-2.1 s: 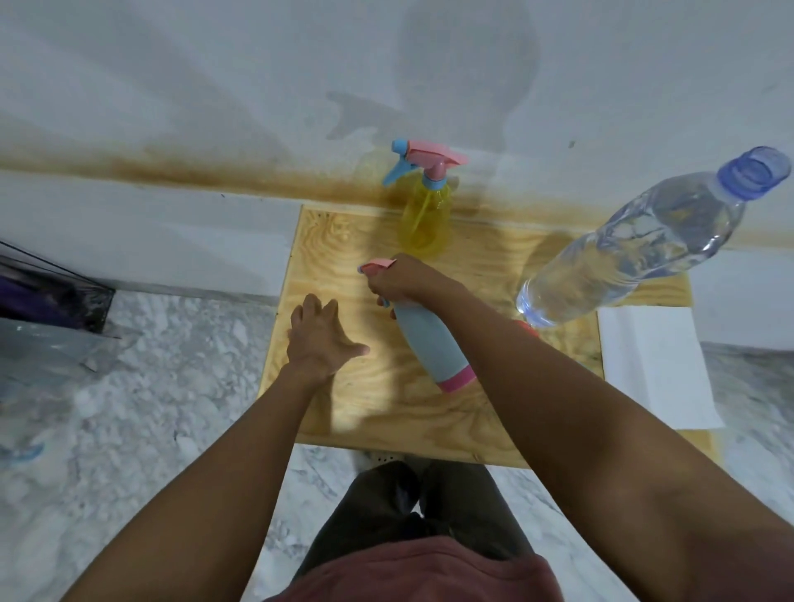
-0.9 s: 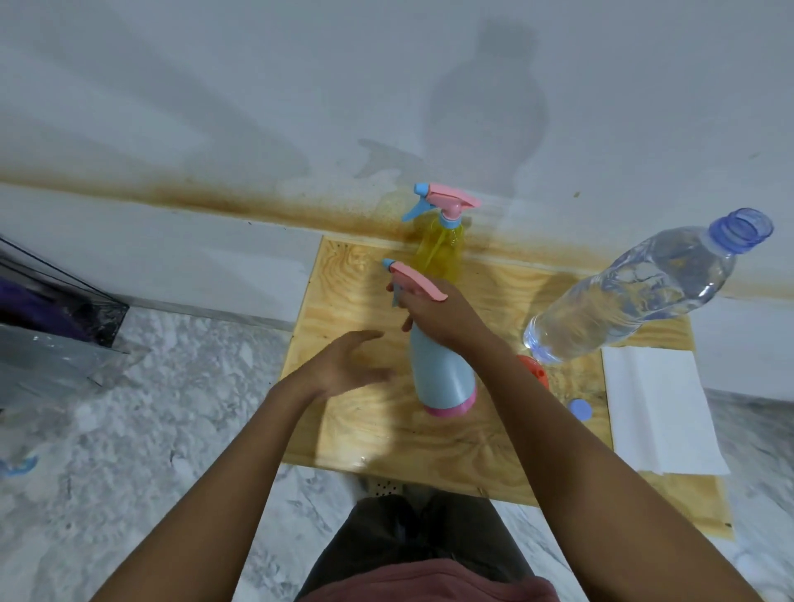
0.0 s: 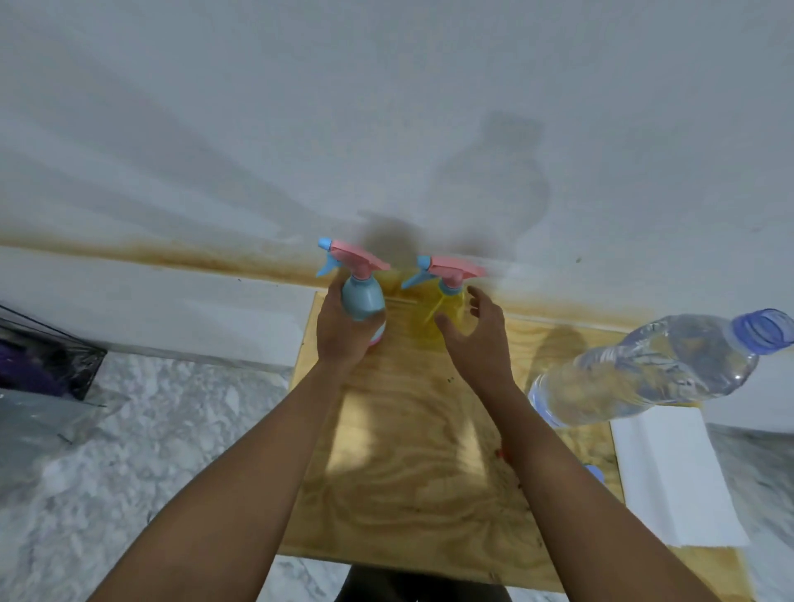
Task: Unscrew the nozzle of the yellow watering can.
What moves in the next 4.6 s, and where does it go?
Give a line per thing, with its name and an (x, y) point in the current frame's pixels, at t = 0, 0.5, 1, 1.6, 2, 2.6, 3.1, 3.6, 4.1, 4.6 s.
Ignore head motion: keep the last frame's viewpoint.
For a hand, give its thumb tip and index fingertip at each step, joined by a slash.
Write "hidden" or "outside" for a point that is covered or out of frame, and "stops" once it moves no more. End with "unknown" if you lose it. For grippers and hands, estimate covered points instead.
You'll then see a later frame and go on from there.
yellow spray bottle body: (440, 315) (442, 315) (436, 402) (447, 477) (465, 499) (457, 464) (448, 459) (447, 451) (445, 431) (450, 430)
pink and blue spray nozzle with tube: (449, 271) (447, 272) (459, 333) (478, 377) (481, 389) (502, 347) (483, 343) (471, 355) (587, 345) (569, 347)
left hand: (386, 309)/(355, 279) (396, 314)/(344, 278) (470, 424)/(422, 360) (485, 483)/(449, 396) (491, 494)/(472, 422) (490, 469)/(466, 404) (489, 454)/(463, 395) (485, 457)/(451, 393) (476, 452)/(438, 388) (476, 455)/(445, 401)
right hand: (439, 313)/(470, 288) (437, 291)/(450, 283) (439, 369)/(453, 349) (451, 394)/(458, 402) (460, 405)/(459, 367) (479, 372)/(462, 348) (454, 368)/(462, 346) (444, 375)/(462, 345) (549, 340)/(530, 314) (550, 353)/(537, 346)

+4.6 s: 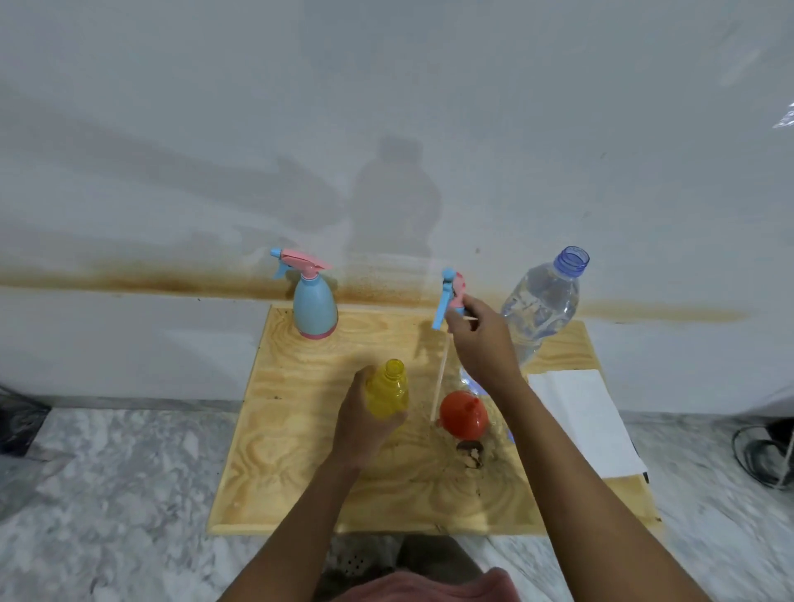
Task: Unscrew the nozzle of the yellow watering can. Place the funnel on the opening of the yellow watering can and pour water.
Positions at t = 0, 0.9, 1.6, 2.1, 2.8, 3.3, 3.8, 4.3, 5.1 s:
yellow spray bottle body: (387, 391) (382, 403) (385, 399) (388, 398) (387, 407) stops
pink and blue spray nozzle with tube: (454, 292) (408, 362) stops
red funnel: (464, 415) (464, 415) (466, 416) (453, 389) (395, 366) (397, 361) (397, 369) (403, 368) (407, 367)
left hand: (410, 411)/(382, 370) (405, 404)/(383, 372) (406, 405)/(380, 378) (408, 406)/(378, 355) (377, 338)/(371, 371) (371, 332)/(371, 371) (371, 347)/(372, 355) (369, 345)/(375, 355) (362, 351)/(370, 344)
right hand: (450, 307)/(441, 304) (406, 371)/(420, 369) (466, 409)/(477, 398) (472, 365)/(473, 356) (427, 338)/(415, 331) (422, 338)/(410, 343) (419, 347)/(409, 351) (530, 334)/(579, 320) (512, 309)/(558, 271)

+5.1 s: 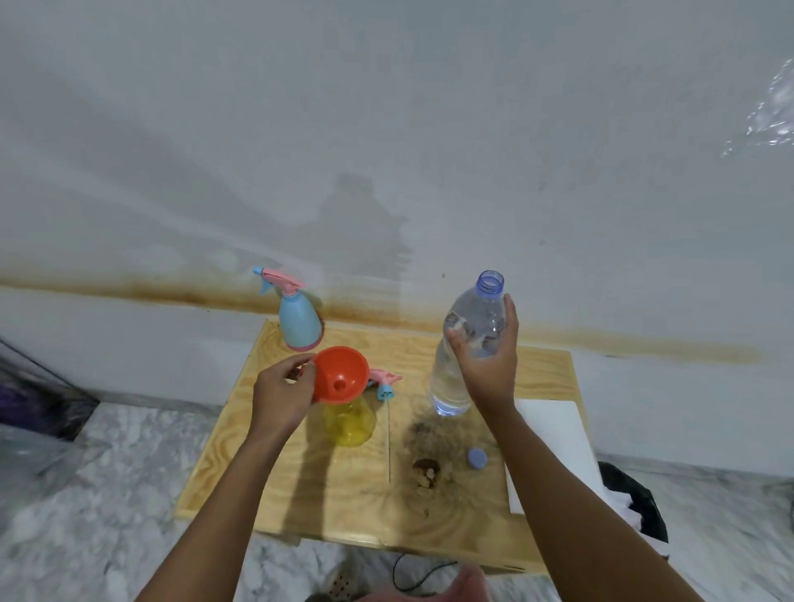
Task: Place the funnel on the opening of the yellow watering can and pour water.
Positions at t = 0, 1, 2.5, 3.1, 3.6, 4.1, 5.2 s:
large clear water bottle: (468, 345) (446, 363) (426, 460) (432, 466) (434, 470) (433, 474) (442, 474)
right hand: (449, 329)/(499, 296) (437, 330)/(464, 287) (379, 400)/(376, 367) (380, 405)/(375, 381) (380, 409)/(370, 383) (377, 414)/(368, 387) (378, 413)/(373, 401)

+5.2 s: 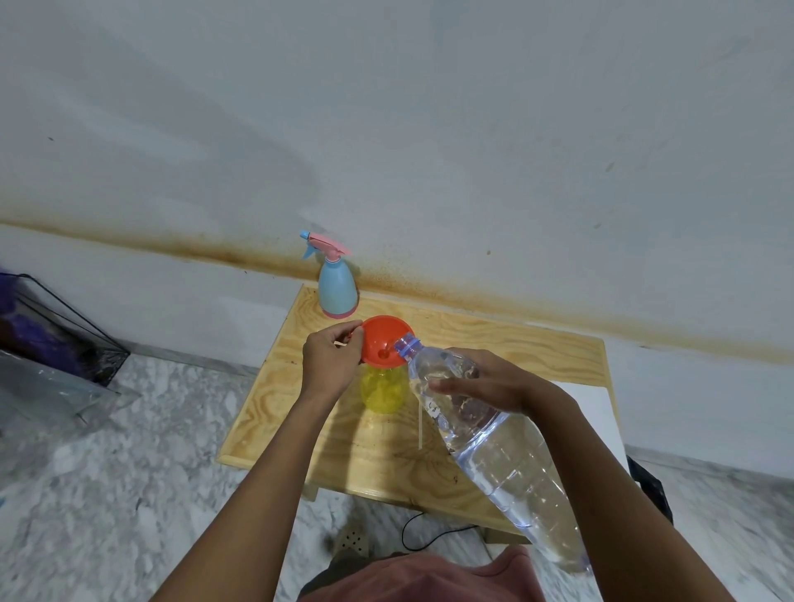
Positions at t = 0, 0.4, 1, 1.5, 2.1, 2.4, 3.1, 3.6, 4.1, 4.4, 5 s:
red funnel: (386, 341) (385, 340) (386, 341) (386, 341) (386, 342) (386, 343) (393, 339) (448, 376) (453, 391) (450, 417) (447, 399)
large clear water bottle: (490, 443) (490, 440) (487, 430) (491, 338) (498, 320) (500, 313) stops
left hand: (358, 327)/(360, 319) (358, 327)/(361, 319) (358, 326)/(360, 319) (358, 328)/(362, 321) (359, 328)/(361, 321) (358, 329)/(359, 322) (342, 332)/(353, 321) (391, 368)/(389, 347) stops
right hand: (430, 380)/(425, 369) (431, 380)/(428, 369) (439, 371)/(435, 337) (486, 303)/(510, 269) (494, 296)/(539, 267) (472, 330)/(503, 318) (419, 335)/(415, 333) (474, 383)/(472, 381) (477, 405)/(471, 398) (485, 414)/(483, 403) (444, 410)/(466, 394)

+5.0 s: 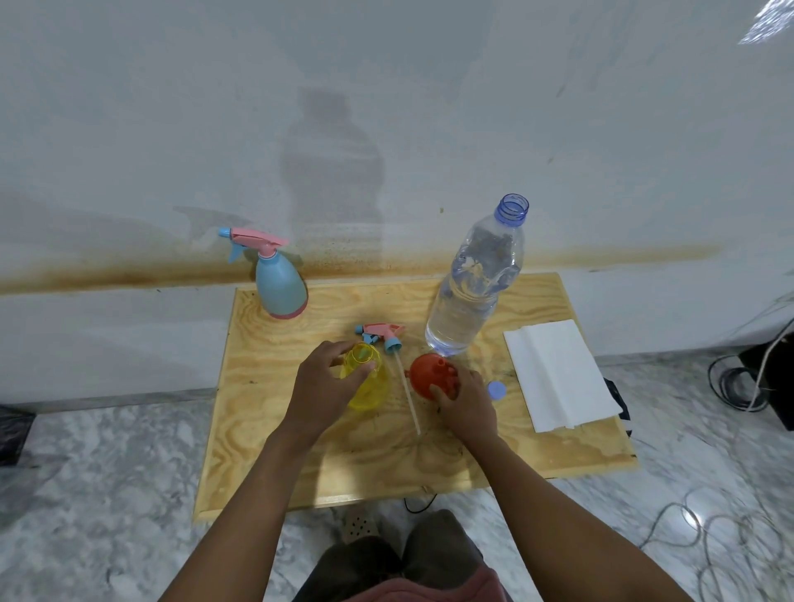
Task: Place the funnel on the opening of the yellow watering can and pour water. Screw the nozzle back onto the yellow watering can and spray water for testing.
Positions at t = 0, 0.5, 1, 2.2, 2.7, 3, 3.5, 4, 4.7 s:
yellow spray bottle body: (365, 377) (364, 376) (364, 376) (362, 376) (362, 375) (352, 358) (337, 334) (334, 323) (336, 324)
pink and blue spray nozzle with tube: (383, 333) (383, 333) (380, 334) (378, 288) (368, 315) (362, 268) (345, 219) (339, 186) (356, 186)
left hand: (372, 362)/(360, 341) (375, 371)/(360, 342) (375, 373)/(359, 343) (375, 372)/(359, 343) (380, 378)/(355, 346) (374, 355)/(352, 332) (358, 318)/(341, 285) (357, 299)/(343, 257) (354, 290)/(339, 245)
right hand: (432, 386)/(449, 363) (448, 370)/(456, 360) (383, 341)/(395, 333) (365, 312)/(374, 292) (358, 343)/(362, 325) (353, 304)/(354, 291) (331, 259)/(320, 244) (344, 219)/(318, 216) (318, 239)/(321, 214)

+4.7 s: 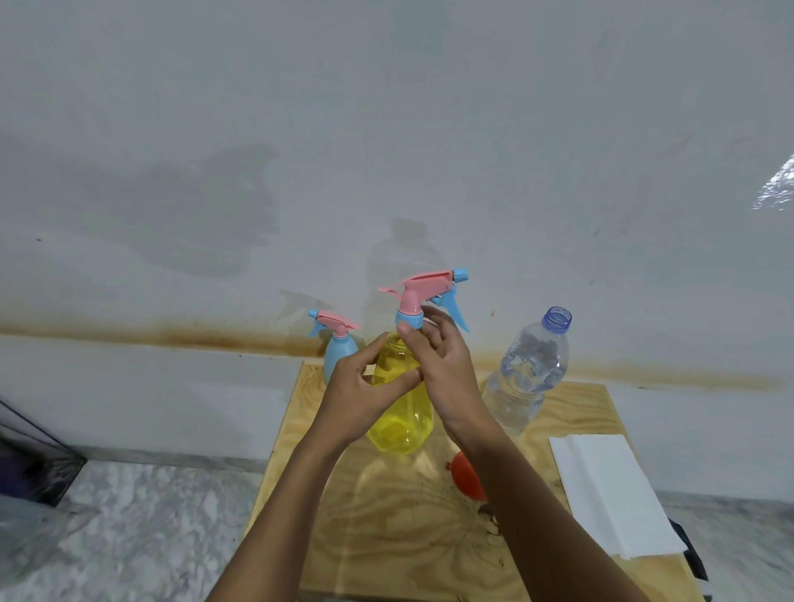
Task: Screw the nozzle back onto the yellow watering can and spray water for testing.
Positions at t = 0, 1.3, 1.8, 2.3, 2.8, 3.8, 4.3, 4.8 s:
yellow spray bottle body: (401, 397) (403, 402) (396, 408) (404, 436) (419, 472) (435, 494) (438, 499) (418, 460)
pink and blue spray nozzle with tube: (426, 288) (411, 293) (404, 303) (400, 330) (420, 365) (383, 406) (383, 408) (407, 379)
left hand: (423, 369)/(416, 331) (426, 379)/(421, 338) (423, 390)/(413, 349) (415, 421)/(420, 387) (378, 443)/(362, 418) (365, 484)/(328, 451) (365, 484)/(329, 452) (402, 499)/(392, 443)
right hand: (402, 325)/(407, 307) (412, 324)/(399, 315) (409, 337)/(396, 333) (394, 354)/(391, 332) (404, 385)/(391, 382) (377, 415)/(369, 422) (375, 418)/(368, 424) (388, 383)/(391, 382)

